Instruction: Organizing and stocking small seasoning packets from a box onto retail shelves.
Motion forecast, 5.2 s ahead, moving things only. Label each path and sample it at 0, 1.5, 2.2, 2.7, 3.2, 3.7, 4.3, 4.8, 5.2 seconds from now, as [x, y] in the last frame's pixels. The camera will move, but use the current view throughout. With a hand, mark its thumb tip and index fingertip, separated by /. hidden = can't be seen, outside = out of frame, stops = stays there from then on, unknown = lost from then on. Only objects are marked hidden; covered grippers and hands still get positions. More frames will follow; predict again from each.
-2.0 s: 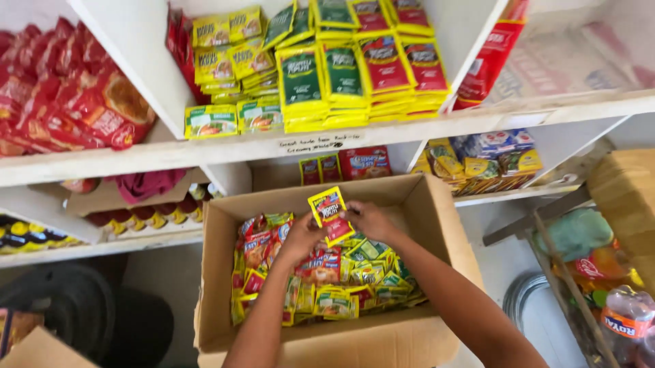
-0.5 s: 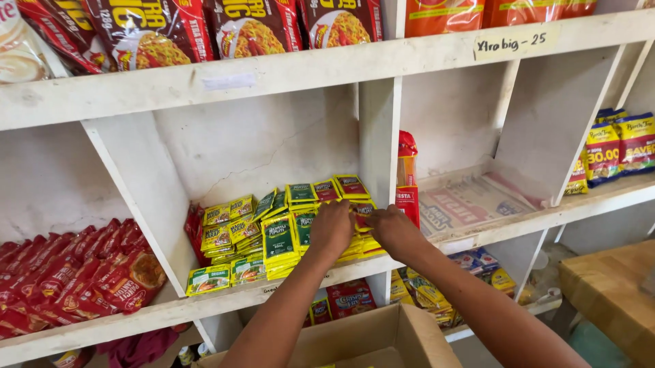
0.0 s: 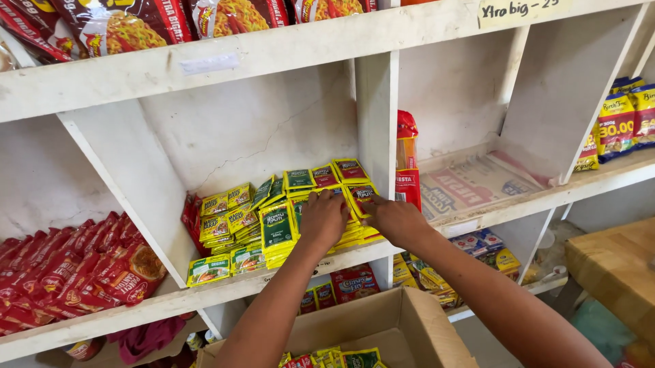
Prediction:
red and yellow seasoning sachet: hidden hidden hidden outside outside [322, 364] [341, 297] [319, 157] [316, 169]
left hand: [346, 210]/[342, 206] outside outside outside outside outside [326, 299]/[326, 307] [308, 157]/[294, 148] [303, 167]/[301, 162]
right hand: [366, 224]/[363, 208] outside outside outside outside [329, 357]/[328, 366] [352, 280]/[347, 288] [328, 141]/[337, 135] [325, 156]/[328, 157]

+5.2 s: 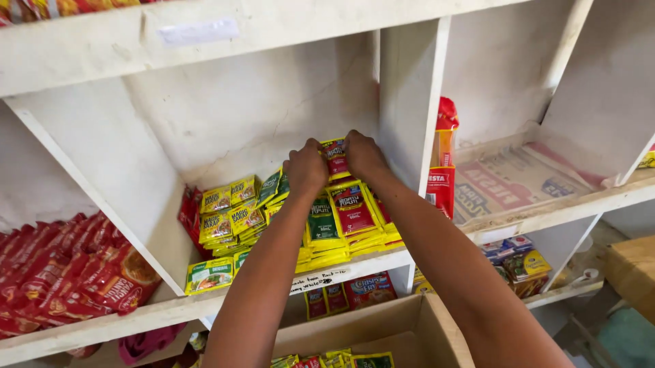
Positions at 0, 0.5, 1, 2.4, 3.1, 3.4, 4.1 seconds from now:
red and yellow seasoning sachet: [336, 158] [333, 170] [339, 177] stops
left hand: [321, 156]/[318, 149] [319, 162]/[320, 153] [323, 323]/[328, 314] outside outside outside outside
right hand: [347, 144]/[349, 145] [341, 166]/[333, 159] [337, 331]/[336, 337] outside outside outside outside

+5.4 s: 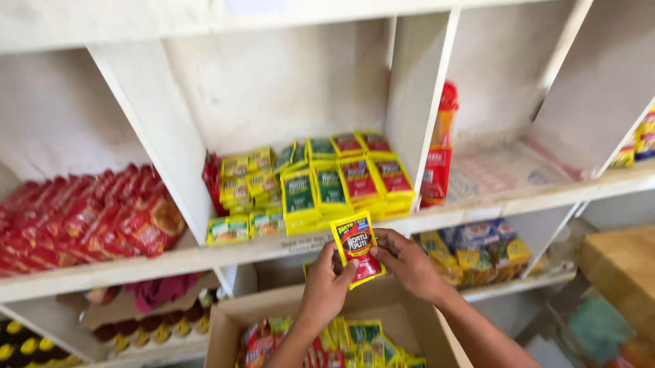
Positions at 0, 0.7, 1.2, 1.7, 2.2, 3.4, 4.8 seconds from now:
red and yellow seasoning sachet: [358, 248] [361, 119] [360, 134] [359, 138] hidden hidden hidden
left hand: [355, 261]/[350, 246] [363, 121]/[344, 111] [351, 142]/[350, 137] [351, 150]/[349, 146] [346, 226]/[342, 223] outside outside
right hand: [374, 251]/[366, 236] [371, 132]/[381, 111] [371, 143]/[366, 140] [373, 147]/[365, 141] [351, 228]/[345, 216] outside outside/[318, 367]

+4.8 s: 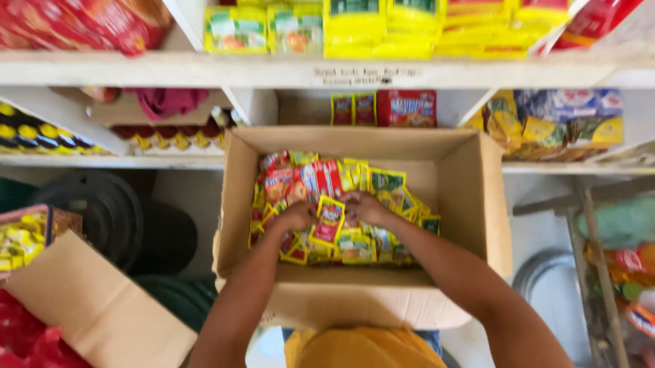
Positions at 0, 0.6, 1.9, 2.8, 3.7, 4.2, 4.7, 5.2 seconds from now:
red and yellow seasoning sachet: [327, 221] [334, 192] outside outside outside stops
left hand: [318, 222]/[313, 218] [339, 201]/[337, 194] outside outside outside outside outside outside
right hand: [345, 206]/[340, 201] [345, 185]/[347, 191] outside outside outside outside outside [498, 9]/outside

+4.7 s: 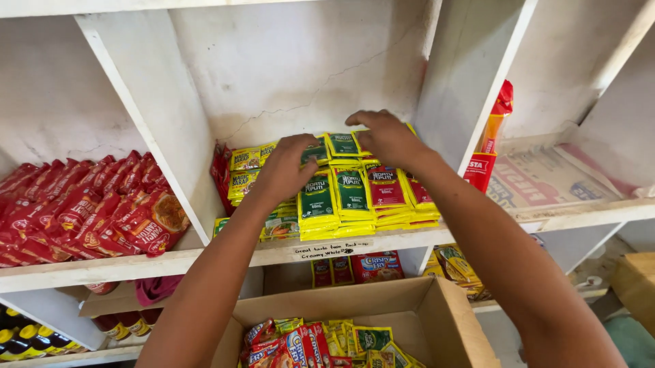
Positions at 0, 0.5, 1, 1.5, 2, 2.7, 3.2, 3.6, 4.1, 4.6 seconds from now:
red and yellow seasoning sachet: hidden hidden outside outside outside [318, 367] [322, 359] [340, 332] [391, 238] [387, 147]
left hand: [315, 162]/[315, 142] [311, 207]/[314, 188] [303, 235]/[306, 216] [304, 316]/[307, 307] outside outside/[320, 363] [320, 365]/[317, 367] [332, 333]/[330, 335] [375, 235]/[373, 235] [377, 144]/[362, 130]
right hand: [360, 138]/[350, 123] [387, 202]/[374, 185] [390, 205]/[377, 188] [338, 347]/[329, 337] outside [328, 364]/outside [331, 353]/[335, 361] [351, 323]/[349, 325] [400, 228]/[399, 234] [399, 138]/[404, 131]

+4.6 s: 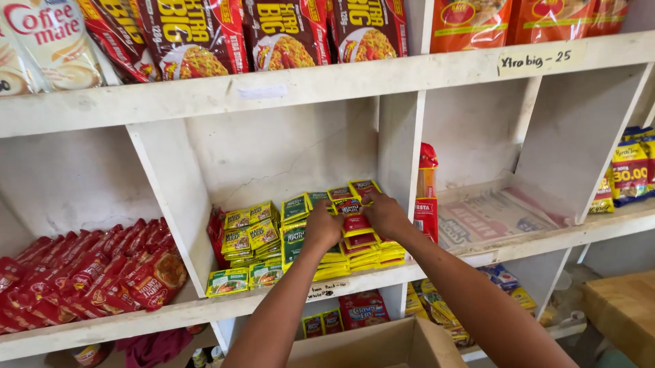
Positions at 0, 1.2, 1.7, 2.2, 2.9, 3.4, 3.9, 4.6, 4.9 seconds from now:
red and yellow seasoning sachet: [353, 217] [353, 235] stops
left hand: [344, 215]/[333, 205] [333, 228]/[331, 225] [315, 353]/[315, 354] outside outside outside outside outside outside/[325, 367]
right hand: [361, 209]/[366, 203] [378, 206]/[372, 202] [325, 355]/[325, 357] outside outside outside outside outside [352, 363]/[352, 354]

